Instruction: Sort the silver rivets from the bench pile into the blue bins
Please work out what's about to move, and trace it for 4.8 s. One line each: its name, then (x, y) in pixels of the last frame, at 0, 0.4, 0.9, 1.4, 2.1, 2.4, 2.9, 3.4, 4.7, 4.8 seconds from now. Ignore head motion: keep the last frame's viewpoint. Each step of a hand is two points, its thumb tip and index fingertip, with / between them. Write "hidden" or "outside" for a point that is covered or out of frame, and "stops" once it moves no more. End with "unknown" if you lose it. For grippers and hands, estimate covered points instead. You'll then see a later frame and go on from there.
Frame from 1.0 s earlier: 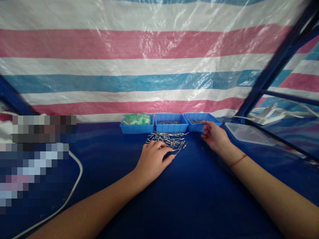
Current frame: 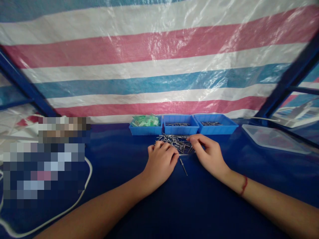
silver rivet: (183, 166) (183, 166) (183, 166) (183, 166) (183, 166) (206, 195) (178, 147) (180, 146) (184, 144) (185, 144)
silver rivet: hidden (169, 146) (178, 145) (178, 144) (206, 120) hidden hidden hidden hidden hidden
left hand: (178, 153)/(178, 156) (174, 145)/(176, 147) (179, 149)/(181, 147) (177, 148)/(178, 146) (194, 176)/(197, 169) (201, 198)/(202, 194) (177, 148)/(178, 151) (178, 149)/(179, 146) stops
right hand: (191, 139)/(187, 143) (183, 148)/(181, 146) (184, 147)/(182, 148) (184, 148)/(182, 149) (203, 125)/(200, 130) (214, 118)/(207, 129) (186, 146)/(183, 147) (183, 151)/(181, 154) (187, 147)/(186, 147) (189, 146)/(187, 147)

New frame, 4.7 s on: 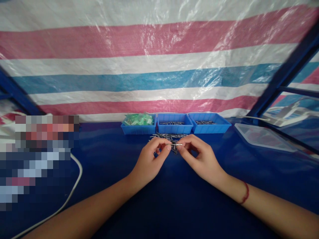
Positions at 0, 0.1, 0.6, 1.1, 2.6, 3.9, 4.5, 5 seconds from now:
silver rivet: (176, 144) (177, 144) (210, 113) hidden hidden hidden hidden hidden
silver rivet: hidden hidden hidden (154, 148) (172, 149) hidden hidden hidden
left hand: (169, 146)/(171, 146) (170, 147)/(173, 147) (172, 151)/(175, 141) (158, 150)/(157, 147) (172, 154)/(174, 151) (159, 148)/(160, 143) (160, 147)/(161, 148) (168, 149)/(169, 147)
right hand: (179, 147)/(178, 147) (181, 147)/(180, 147) (210, 116)/(208, 118) (196, 128)/(193, 127) (178, 149)/(175, 150) (202, 121)/(195, 130) (185, 133)/(182, 145) (173, 156)/(170, 153)

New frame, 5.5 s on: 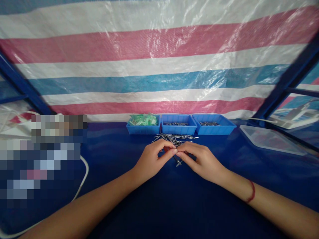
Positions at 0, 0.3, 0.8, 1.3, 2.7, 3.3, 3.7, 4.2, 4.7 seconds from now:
silver rivet: (175, 150) (175, 150) (178, 146) (205, 122) hidden hidden hidden hidden hidden
left hand: (175, 150)/(175, 150) (174, 149)/(175, 151) (173, 147)/(174, 149) (172, 149)/(176, 142) (176, 156)/(180, 158) (177, 159)/(182, 161) (177, 159)/(178, 152) (173, 152)/(173, 140) (175, 154)/(175, 150)
right hand: (178, 153)/(176, 156) (178, 155)/(175, 157) (183, 149)/(181, 149) (207, 122)/(206, 123) (179, 151)/(176, 146) (181, 150)/(176, 152) (177, 156)/(175, 153) (182, 157)/(178, 155) (180, 153)/(179, 156)

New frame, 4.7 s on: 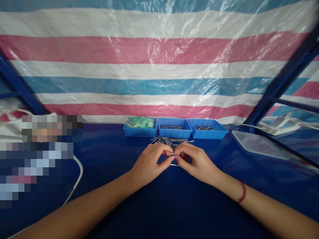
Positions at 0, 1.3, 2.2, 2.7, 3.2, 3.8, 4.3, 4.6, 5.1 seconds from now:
silver rivet: (175, 165) (171, 152) (170, 152) (208, 122) hidden hidden hidden hidden hidden
left hand: (171, 157)/(171, 153) (169, 151)/(170, 156) (171, 154)/(171, 154) (161, 150)/(162, 140) (161, 151)/(160, 152) (171, 156)/(174, 153) (170, 152)/(171, 152) stops
right hand: (176, 156)/(175, 159) (176, 155)/(174, 153) (175, 154)/(172, 154) (204, 123)/(202, 128) (194, 130)/(190, 139) (174, 155)/(175, 159) (174, 155)/(175, 158) (174, 156)/(174, 158) (178, 153)/(176, 152)

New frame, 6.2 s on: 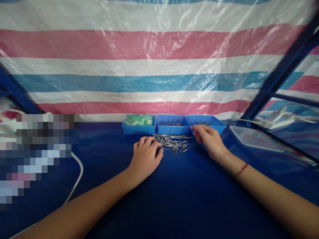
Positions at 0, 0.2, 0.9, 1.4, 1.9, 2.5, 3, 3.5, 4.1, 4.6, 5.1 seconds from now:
silver rivet: hidden hidden (170, 148) (172, 150) (169, 148) (202, 120) hidden hidden hidden hidden hidden
silver rivet: hidden hidden hidden hidden hidden (167, 154) (170, 148) (171, 149) (173, 149) (169, 150) (203, 118)
left hand: (161, 149)/(162, 147) (162, 149)/(161, 150) (168, 149)/(169, 150) (171, 153)/(173, 152) (169, 151)/(170, 150) (164, 152)/(167, 150) (166, 148)/(167, 150) (168, 148)/(169, 154) (170, 154)/(173, 155) (171, 152)/(170, 153) (167, 151)/(170, 149)
right hand: (195, 127)/(191, 130) (183, 138)/(180, 142) (174, 150)/(174, 150) (175, 150)/(175, 151) (176, 151)/(174, 153) (199, 121)/(197, 126) (174, 153)/(172, 149) (174, 152)/(172, 150) (175, 151)/(174, 150) (174, 152)/(172, 153) (200, 123)/(202, 128)

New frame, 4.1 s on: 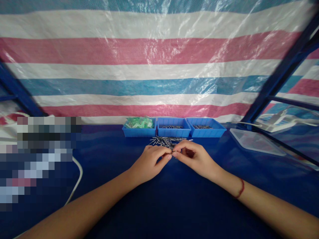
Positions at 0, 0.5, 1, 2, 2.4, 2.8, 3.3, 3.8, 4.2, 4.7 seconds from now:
silver rivet: (172, 152) (169, 153) (202, 121) hidden hidden hidden hidden hidden hidden hidden
silver rivet: hidden hidden hidden (164, 150) (171, 152) (171, 152) (169, 151) (196, 127) hidden hidden
left hand: (170, 157)/(173, 157) (170, 155)/(170, 156) (166, 154)/(170, 152) (163, 152)/(161, 153) (170, 154)/(171, 154) (170, 155)/(171, 156) (169, 153)/(169, 154) (166, 154)/(162, 142) (159, 157)/(157, 154) (162, 157)/(162, 152)
right hand: (174, 154)/(173, 153) (173, 155)/(171, 156) (199, 125)/(202, 131) (179, 145)/(182, 155) (174, 153)/(172, 151) (174, 153)/(171, 152) (175, 153)/(172, 155) (198, 124)/(196, 129) (201, 123)/(198, 132) (182, 138)/(183, 149)

